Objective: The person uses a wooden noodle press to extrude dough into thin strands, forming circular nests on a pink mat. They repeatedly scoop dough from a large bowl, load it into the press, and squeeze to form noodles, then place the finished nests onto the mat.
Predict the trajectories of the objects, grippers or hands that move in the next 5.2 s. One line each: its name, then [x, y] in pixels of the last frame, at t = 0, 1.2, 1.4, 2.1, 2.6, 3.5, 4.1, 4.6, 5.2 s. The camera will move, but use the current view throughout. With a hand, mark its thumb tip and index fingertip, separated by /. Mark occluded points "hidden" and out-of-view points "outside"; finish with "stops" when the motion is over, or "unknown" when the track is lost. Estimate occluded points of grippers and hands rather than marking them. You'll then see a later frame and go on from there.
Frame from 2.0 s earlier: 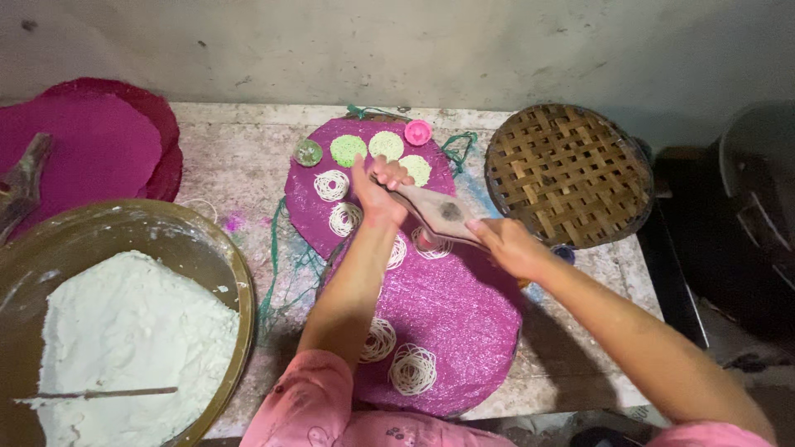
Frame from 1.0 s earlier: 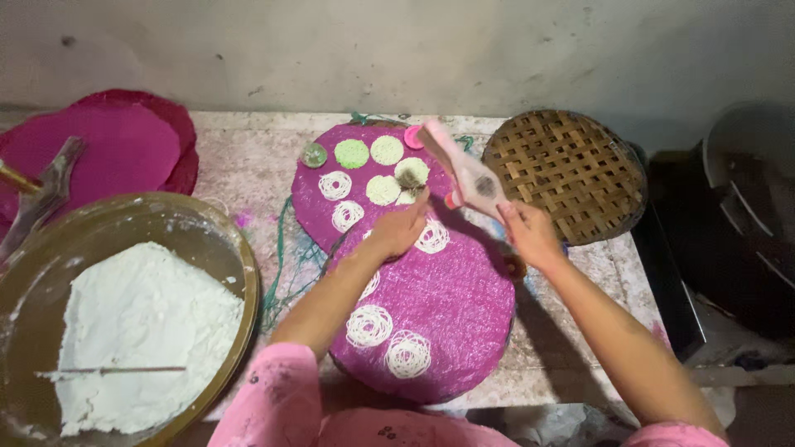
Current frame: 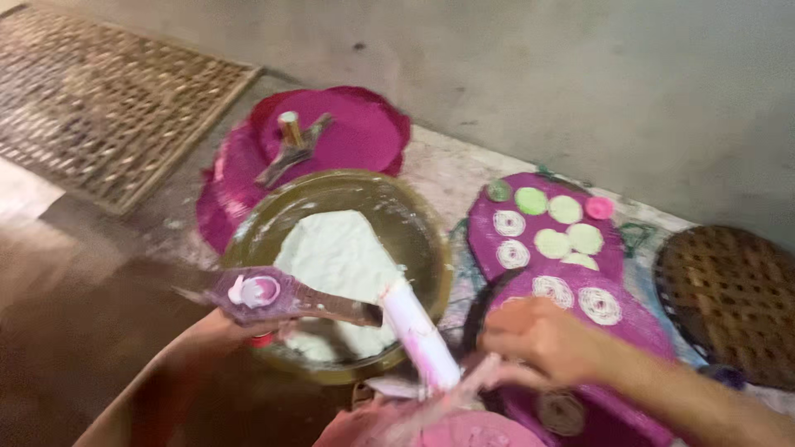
wooden noodle press with white plunger: [354, 325] [288, 240] [271, 250] [243, 254] [260, 253] [280, 230] [286, 237] [289, 257] [284, 255]
flat wooden spatula: [320, 303] [320, 303] [320, 303] [321, 268] [353, 290] [297, 255] [336, 260] [310, 261] [297, 258]
left hand: [314, 347]/[336, 336] [298, 268]/[277, 236] [281, 268]/[261, 241] [267, 263]/[243, 241] [273, 269]/[249, 239] [294, 255]/[274, 227] [295, 251]/[273, 216] [303, 285]/[302, 258] [304, 277]/[296, 246]
right hand: [491, 381]/[493, 354] [312, 288]/[274, 269] [323, 281]/[281, 267] [340, 276]/[338, 275] [367, 294]/[358, 292] [334, 281]/[310, 252] [354, 267]/[348, 258] [365, 273]/[346, 260] [343, 269]/[325, 250]

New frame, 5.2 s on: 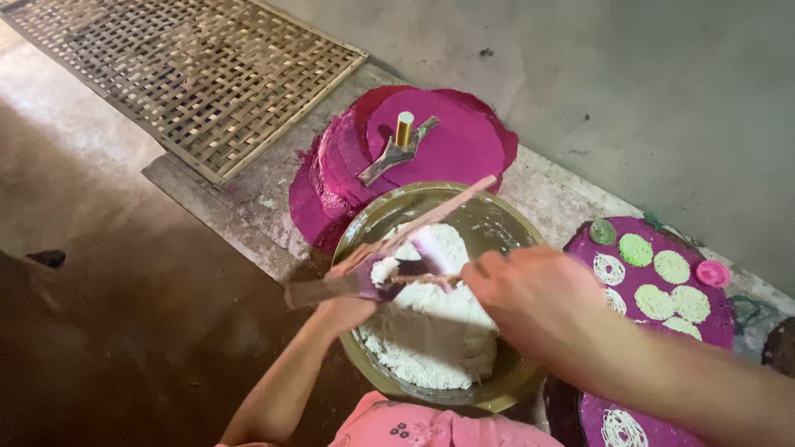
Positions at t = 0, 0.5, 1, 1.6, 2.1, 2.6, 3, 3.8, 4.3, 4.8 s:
wooden noodle press with white plunger: [389, 261] [367, 233] [376, 218] [502, 298] outside outside outside [745, 437] [752, 415] [773, 441]
flat wooden spatula: [435, 279] [445, 254] [421, 249] [406, 286] [394, 315] stops
left hand: [405, 287]/[402, 254] [384, 259]/[377, 231] [384, 241]/[370, 215] [454, 344]/[477, 320] outside outside [683, 331]/[705, 338] [663, 316]/[679, 327] [678, 349]/[691, 376] [655, 418]/[656, 372]
right hand: [487, 304]/[467, 279] [483, 295]/[462, 260] [442, 276]/[433, 249] [565, 286]/[524, 237] outside outside outside outside outside outside

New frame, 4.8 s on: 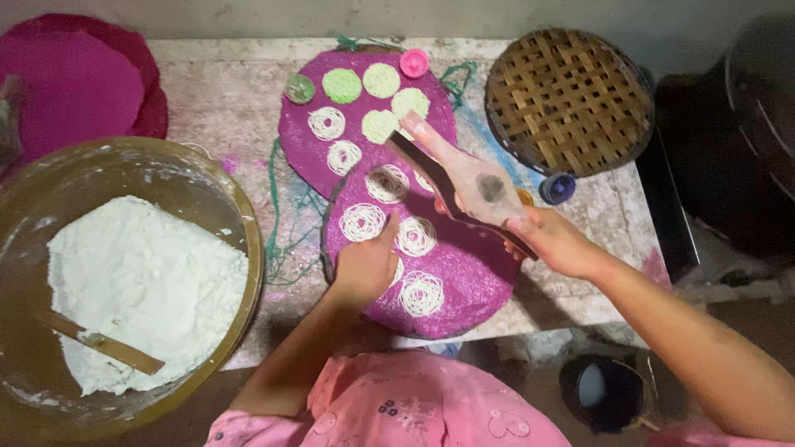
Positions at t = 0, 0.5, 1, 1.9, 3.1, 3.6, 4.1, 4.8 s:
wooden noodle press with white plunger: [479, 191] [515, 255] [504, 249] [515, 233] [476, 201] [491, 192] [521, 177] [501, 170]
left hand: [407, 236]/[396, 194] [399, 176]/[429, 191] [397, 172]/[420, 192] [456, 224]/[473, 234] [371, 134]/[397, 159] [425, 147]/[461, 163] [455, 195]/[449, 165] [413, 101]/[434, 127]
right hand: [512, 219]/[509, 245] [551, 273]/[549, 320] [542, 274]/[553, 313] [552, 259]/[540, 273] [510, 213]/[512, 236] [527, 207]/[532, 229] [550, 199]/[553, 223] [530, 175]/[530, 193]

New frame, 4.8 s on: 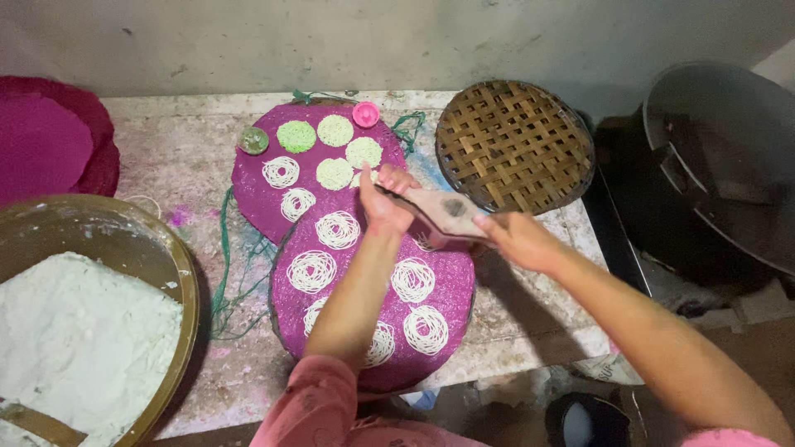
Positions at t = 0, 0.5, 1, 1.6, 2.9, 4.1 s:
wooden noodle press with white plunger: [447, 214] [455, 198] [462, 196] [532, 237] [481, 395] [644, 377]
round pink mesh mat: [35, 149] [35, 149] [35, 149] [35, 149] outside [357, 262]
left hand: [358, 151]/[379, 175] [371, 150]/[387, 166] [419, 175]/[446, 202] [298, 177]/[302, 145] [80, 163]/[71, 159] [388, 308]/[414, 284]
right hand: [474, 218]/[480, 234] [483, 205]/[492, 220] [493, 207]/[497, 222] [542, 282]/[515, 298] outside/[417, 399] [596, 417]/[569, 370]

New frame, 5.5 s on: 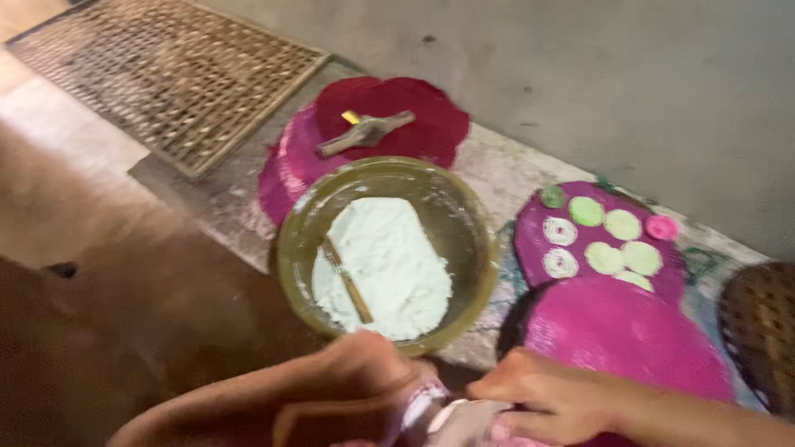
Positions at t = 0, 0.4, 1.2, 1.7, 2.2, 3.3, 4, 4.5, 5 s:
wooden noodle press with white plunger: [441, 416] [366, 293] [305, 225] [286, 206] [353, 229] [337, 201] [340, 233] [340, 236] [324, 204]
flat wooden spatula: [347, 279] [347, 279] [369, 210] [358, 269] [388, 233] [368, 247] [357, 236] [347, 233] [353, 220]
left hand: [400, 412]/[416, 396] [335, 310]/[353, 302] [322, 243]/[312, 230] [307, 223]/[289, 203] [361, 248]/[356, 218] [349, 219]/[330, 184] [353, 254]/[352, 215] [347, 251]/[343, 219] [338, 227]/[324, 195]
right hand: [497, 433]/[509, 408] [455, 252]/[435, 233] [387, 233]/[388, 231] [376, 269]/[375, 266] [420, 243]/[406, 232] [395, 260]/[387, 239] [414, 256]/[401, 240] [398, 248]/[389, 235] [372, 241]/[363, 218]

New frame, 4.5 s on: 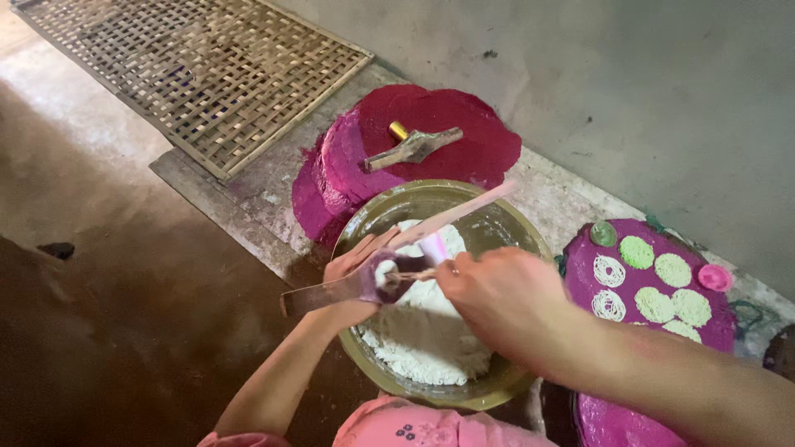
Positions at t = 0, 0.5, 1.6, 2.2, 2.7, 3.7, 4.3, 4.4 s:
wooden noodle press with white plunger: [391, 263] [372, 225] outside outside outside [697, 444] [716, 439] [709, 443]
flat wooden spatula: [420, 274] [413, 252] [380, 295] stops
left hand: [398, 281]/[396, 246] [385, 250]/[373, 215] outside/[619, 445] [638, 401]/[710, 346] [596, 361]/[610, 351] [600, 335]/[635, 357] [588, 445]/[590, 386] [598, 407]/[605, 366]
right hand: [476, 296]/[466, 280] [433, 278]/[424, 250] outside outside outside outside outside outside

